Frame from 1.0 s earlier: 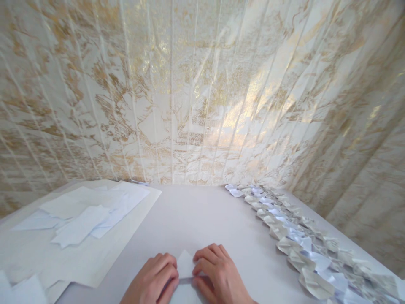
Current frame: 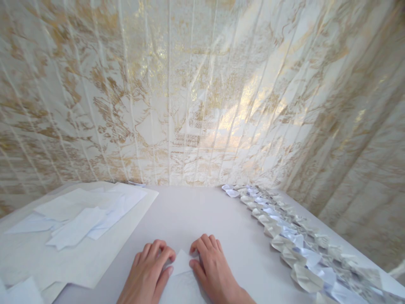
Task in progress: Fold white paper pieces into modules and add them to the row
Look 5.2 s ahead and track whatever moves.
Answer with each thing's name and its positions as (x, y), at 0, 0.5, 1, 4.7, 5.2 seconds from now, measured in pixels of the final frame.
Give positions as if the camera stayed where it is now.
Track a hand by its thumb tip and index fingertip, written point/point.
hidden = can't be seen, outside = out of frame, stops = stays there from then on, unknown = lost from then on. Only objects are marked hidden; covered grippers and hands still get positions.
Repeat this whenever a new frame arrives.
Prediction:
white folded paper piece: (182, 263) (180, 262) (183, 265) (179, 275) (180, 272)
right hand: (197, 260)/(191, 258) (183, 272)/(176, 275) (201, 269)/(196, 275) (183, 267)/(185, 279) (185, 267)/(186, 281)

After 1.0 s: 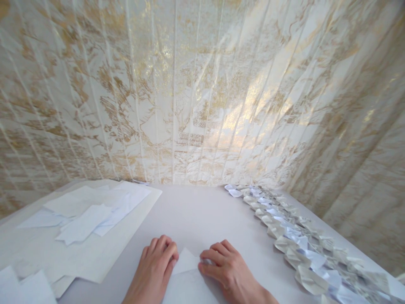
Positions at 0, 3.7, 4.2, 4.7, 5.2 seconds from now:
white folded paper piece: (186, 263) (184, 272) (184, 270) (187, 276) (190, 278)
right hand: (205, 267)/(200, 272) (188, 265)/(189, 276) (189, 265)/(190, 279) (189, 261)/(192, 273) (192, 261)/(190, 266)

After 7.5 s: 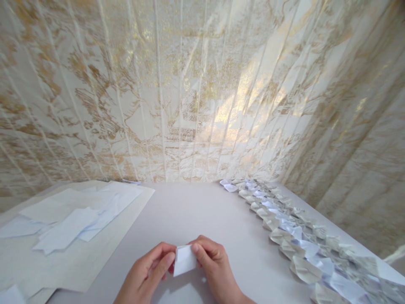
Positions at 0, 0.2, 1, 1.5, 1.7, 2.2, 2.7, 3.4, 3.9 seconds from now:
white folded paper piece: (185, 259) (184, 250) (179, 263) (181, 265) stops
left hand: (176, 252)/(178, 266) (171, 245)/(184, 249) (169, 269)/(178, 262) (171, 262)/(170, 272) (171, 260)/(170, 268) (171, 259)/(171, 263) (171, 263)/(172, 265) (171, 258)/(176, 258) (170, 260)/(184, 250)
right hand: (192, 243)/(188, 261) (195, 243)/(184, 248) (187, 271)/(176, 264) (188, 260)/(187, 263) (189, 257)/(189, 261) (195, 258)/(188, 253) (193, 263)/(191, 265) (190, 257)/(188, 252) (205, 267)/(189, 252)

